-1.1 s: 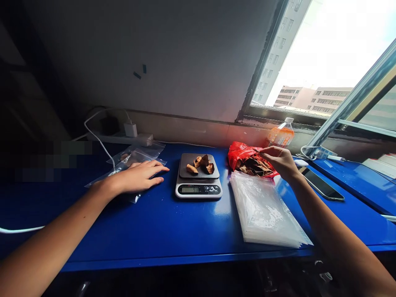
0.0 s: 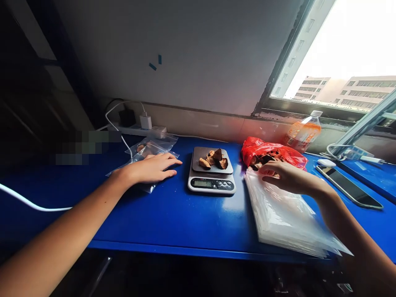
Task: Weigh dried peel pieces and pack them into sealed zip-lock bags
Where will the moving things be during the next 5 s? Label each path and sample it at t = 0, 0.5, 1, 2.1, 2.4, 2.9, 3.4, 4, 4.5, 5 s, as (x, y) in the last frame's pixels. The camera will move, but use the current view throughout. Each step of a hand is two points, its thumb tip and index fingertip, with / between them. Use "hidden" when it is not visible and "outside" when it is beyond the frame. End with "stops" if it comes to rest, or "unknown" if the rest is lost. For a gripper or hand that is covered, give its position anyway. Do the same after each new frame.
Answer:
clear zip-lock bag: (286, 210) (284, 212) (211, 196) (189, 202) (190, 203) (190, 210) (188, 214) (192, 180) (156, 162) (157, 158)
left hand: (176, 171)/(181, 163) (176, 172)/(181, 163) (193, 138)/(200, 138) (209, 188)/(208, 190) (207, 191)/(210, 192) (206, 188)/(210, 195) (207, 190)/(205, 197) (205, 219)/(208, 147) (182, 158)/(166, 116) (179, 155)/(162, 117)
right hand: (261, 177)/(258, 177) (264, 173)/(266, 174) (250, 160)/(248, 161) (207, 190)/(200, 182) (205, 194)/(197, 193) (214, 199)/(206, 202) (214, 194)/(208, 184) (199, 191)/(192, 152) (199, 145)/(206, 133) (196, 163)/(204, 157)

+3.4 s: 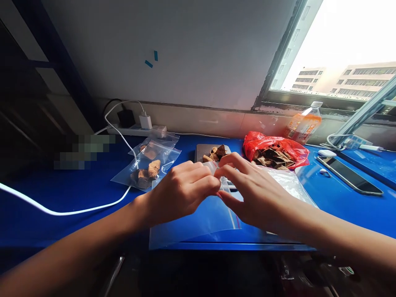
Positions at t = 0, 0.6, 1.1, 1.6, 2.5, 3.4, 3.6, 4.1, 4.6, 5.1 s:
clear zip-lock bag: (197, 211) (199, 179) (160, 162) (160, 157) (162, 160) (170, 166) (170, 170) (174, 170) (170, 165) (186, 177)
handful of dried peel pieces: (215, 153) (215, 153) (215, 153) (211, 156) (215, 153) (183, 139) (180, 141) (180, 145) (183, 168) (187, 196)
left hand: (215, 187)/(214, 194) (215, 215)/(214, 143) (187, 156)/(169, 115) (184, 153)/(166, 116) (186, 155)/(173, 121) (199, 162)/(176, 124) (199, 162)/(176, 125) (198, 162)/(174, 126) (196, 157)/(169, 122) (175, 139)/(174, 128)
right hand: (222, 190)/(216, 181) (207, 188)/(197, 150) (203, 143)/(208, 130) (200, 161)/(207, 155) (207, 143)/(212, 149) (176, 125)/(184, 138) (176, 127)/(185, 142) (188, 132)/(181, 134) (189, 147)/(191, 154) (218, 149)/(215, 145)

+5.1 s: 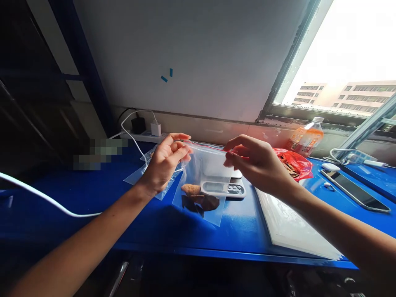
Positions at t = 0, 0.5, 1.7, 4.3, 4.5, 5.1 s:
clear zip-lock bag: (201, 181) (211, 193) (190, 207) (163, 164) stops
handful of dried peel pieces: (200, 200) (206, 215) (184, 224) hidden hidden hidden
left hand: (189, 147)/(188, 137) (193, 154)/(197, 137) (198, 153)/(198, 154) (183, 163)/(180, 153) stops
right hand: (229, 157)/(226, 154) (227, 167)/(219, 147) (212, 166)/(209, 145) (275, 160)/(274, 163) (281, 157)/(278, 157) (295, 162)/(288, 160)

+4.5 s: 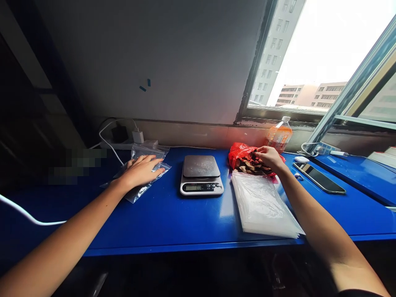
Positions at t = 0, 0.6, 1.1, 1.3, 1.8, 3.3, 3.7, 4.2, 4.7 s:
long dark dried peel piece: hidden hidden hidden (259, 160) (253, 151) (204, 168) (200, 168) stops
left hand: (164, 168)/(162, 159) (165, 170)/(163, 161) (165, 170)/(164, 162) (165, 171)/(164, 162) (166, 172)/(166, 163) (170, 171)/(172, 163) (175, 175)/(178, 162) (176, 177)/(178, 169) (173, 177)/(175, 170)
right hand: (257, 155)/(255, 155) (268, 159)/(263, 158) (259, 164)/(257, 165) (259, 162)/(257, 161) (254, 156)/(259, 157) (209, 165)/(205, 168) (228, 153)/(224, 151) (257, 166)/(250, 165) (257, 165)/(253, 165)

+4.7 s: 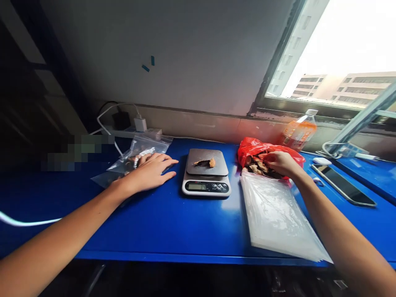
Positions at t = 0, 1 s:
right hand: (268, 163)/(263, 163) (267, 162)/(261, 154)

